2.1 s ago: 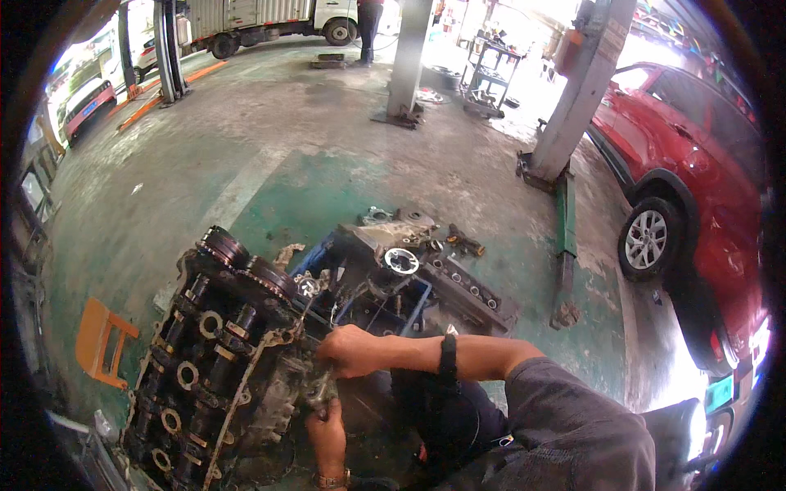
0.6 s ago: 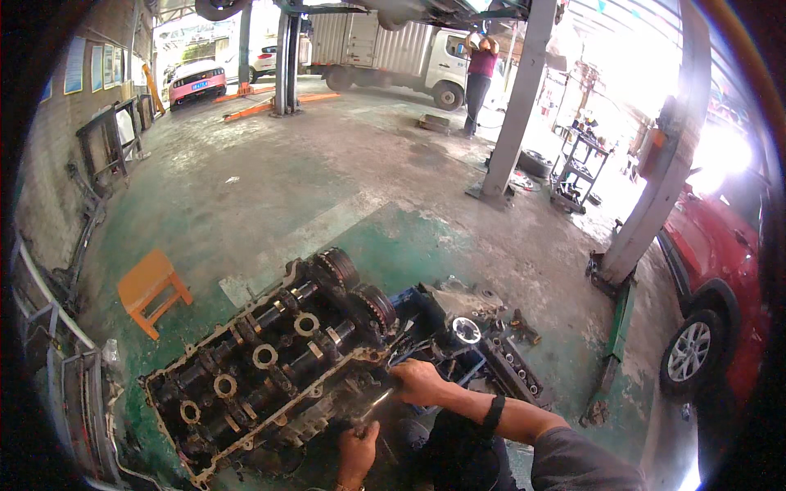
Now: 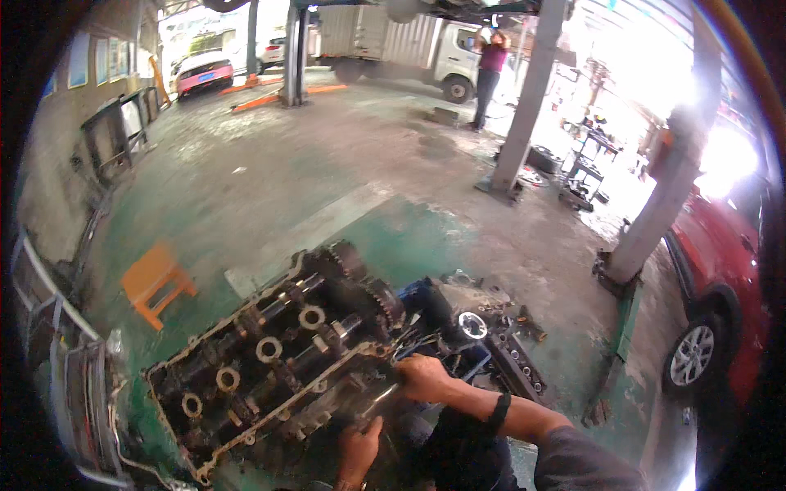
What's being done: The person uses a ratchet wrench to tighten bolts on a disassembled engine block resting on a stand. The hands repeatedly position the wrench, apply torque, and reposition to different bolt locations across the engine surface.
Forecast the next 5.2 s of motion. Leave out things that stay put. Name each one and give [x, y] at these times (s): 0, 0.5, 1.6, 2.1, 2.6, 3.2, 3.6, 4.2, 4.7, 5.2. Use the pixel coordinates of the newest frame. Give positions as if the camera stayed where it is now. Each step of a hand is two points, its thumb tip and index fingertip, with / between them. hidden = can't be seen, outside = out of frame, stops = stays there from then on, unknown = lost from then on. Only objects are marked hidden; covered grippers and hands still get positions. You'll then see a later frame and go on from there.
left hand: [378, 418]/[377, 426] [384, 412]/[384, 418] [387, 413]/[384, 422] [387, 414]/[383, 427] [384, 413]/[382, 424] [387, 416]/[383, 416] [387, 416]/[386, 408] [387, 417]/[385, 406] [388, 415]/[385, 422] [388, 414]/[385, 423]

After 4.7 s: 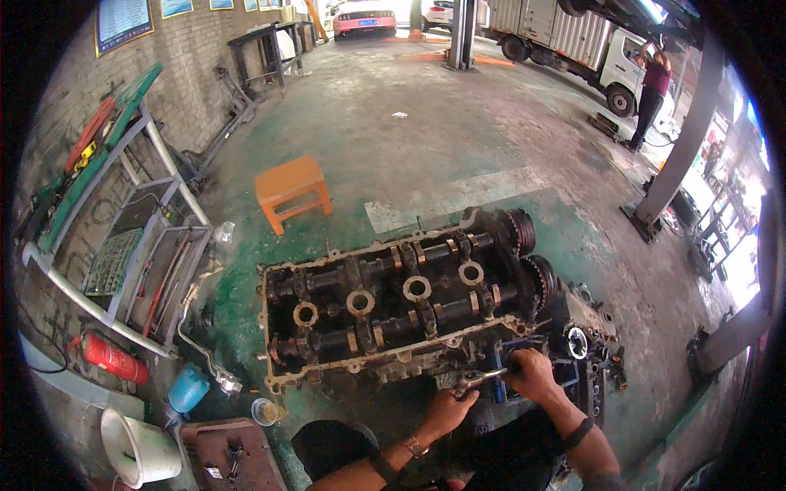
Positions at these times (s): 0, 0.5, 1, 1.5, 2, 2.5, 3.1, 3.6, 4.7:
left hand: [477, 393]/[469, 399] [479, 392]/[470, 400] [480, 392]/[472, 396] [479, 392]/[472, 397] [478, 394]/[471, 396] [480, 392]/[471, 400] [477, 390]/[472, 393] [470, 391]/[462, 400] [472, 392]/[460, 385]

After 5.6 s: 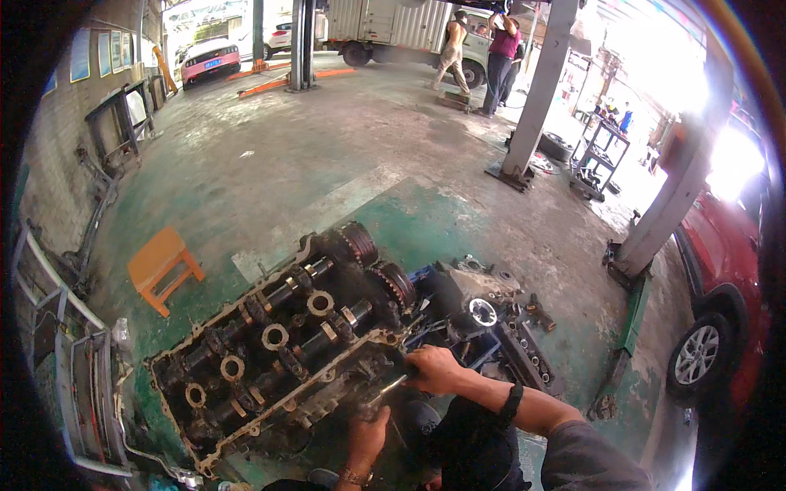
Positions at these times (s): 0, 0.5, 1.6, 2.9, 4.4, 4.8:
ratchet wrench with extension bar: [392, 385] [391, 386] [392, 386] [393, 385] [410, 378] [408, 379]
left hand: [387, 408]/[382, 405] [386, 407]/[383, 406] [390, 407]/[382, 408] [391, 407]/[379, 402] [404, 402]/[399, 400] [404, 405]/[401, 405]
right hand: [404, 384]/[407, 364] [405, 384]/[408, 364] [404, 384]/[409, 365] [405, 385]/[409, 365] [422, 375]/[428, 362] [424, 376]/[422, 360]

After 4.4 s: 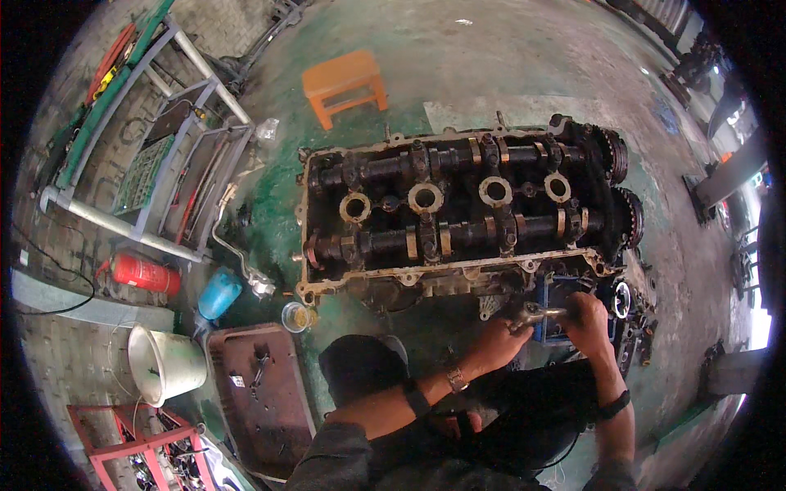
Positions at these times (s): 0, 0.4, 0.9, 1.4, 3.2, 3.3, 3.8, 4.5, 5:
ratchet wrench with extension bar: [550, 313] [548, 313] [550, 312] [553, 311] [369, 119] [369, 118] [362, 103] [262, 108] [282, 95]
left hand: [531, 332]/[526, 326] [529, 334]/[524, 332] [529, 330]/[522, 330] [533, 330]/[525, 331] [313, 126]/[316, 176] [313, 128]/[316, 176] [315, 129]/[332, 158] [293, 141]/[311, 190] [292, 136]/[305, 183]
right hand: [560, 318]/[574, 310] [560, 320]/[570, 304] [560, 318]/[569, 304] [561, 318]/[571, 308] [458, 125]/[476, 86] [455, 126]/[473, 88] [424, 85]/[436, 57] [266, 80]/[265, 53] [317, 64]/[317, 45]

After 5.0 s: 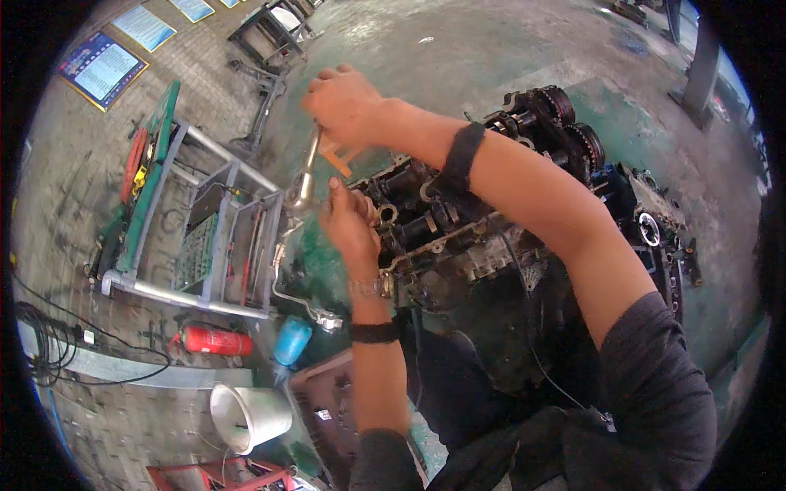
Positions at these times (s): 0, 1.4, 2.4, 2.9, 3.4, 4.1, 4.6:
ratchet wrench with extension bar: [312, 152] [384, 159] [352, 155] [322, 213] [361, 152] [341, 144] [328, 203]
left hand: [329, 176]/[346, 205] [353, 169]/[368, 199] [345, 180]/[352, 204] [353, 173]/[363, 196] [354, 178]/[358, 205] [345, 177]/[354, 203] [348, 191]/[357, 208]
right hand: [327, 126]/[322, 113] [459, 164]/[421, 138] [404, 158]/[395, 129] [385, 301]/[343, 245] [421, 158]/[398, 127] [379, 137]/[371, 109] [384, 266]/[356, 208]

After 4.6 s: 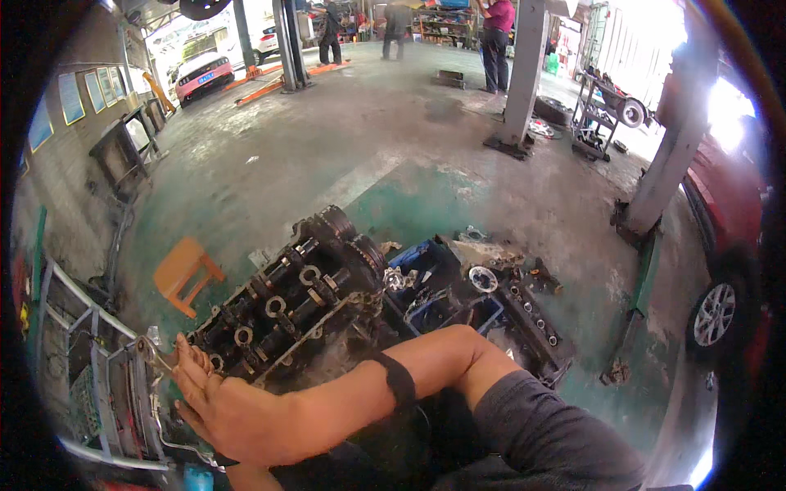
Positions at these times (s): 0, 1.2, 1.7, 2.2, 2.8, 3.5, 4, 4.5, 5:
ratchet wrench with extension bar: [165, 363] [157, 303] [165, 361] [178, 350] [171, 303] [189, 332] [188, 364] [177, 305] [171, 303]
left hand: [183, 345]/[194, 359] [178, 332]/[191, 358] [192, 336]/[204, 350] [170, 336]/[179, 339] [180, 319]/[193, 337] [175, 328]/[188, 345] [174, 327]/[186, 341] [183, 329]/[192, 335] [176, 328]/[191, 340]
right hand: [212, 414]/[175, 373] [180, 290]/[174, 270] [213, 405]/[178, 374] [230, 377]/[188, 349] [173, 287]/[162, 273] [228, 354]/[189, 319] [237, 407]/[194, 385] [191, 279]/[169, 266] [174, 290]/[172, 271]

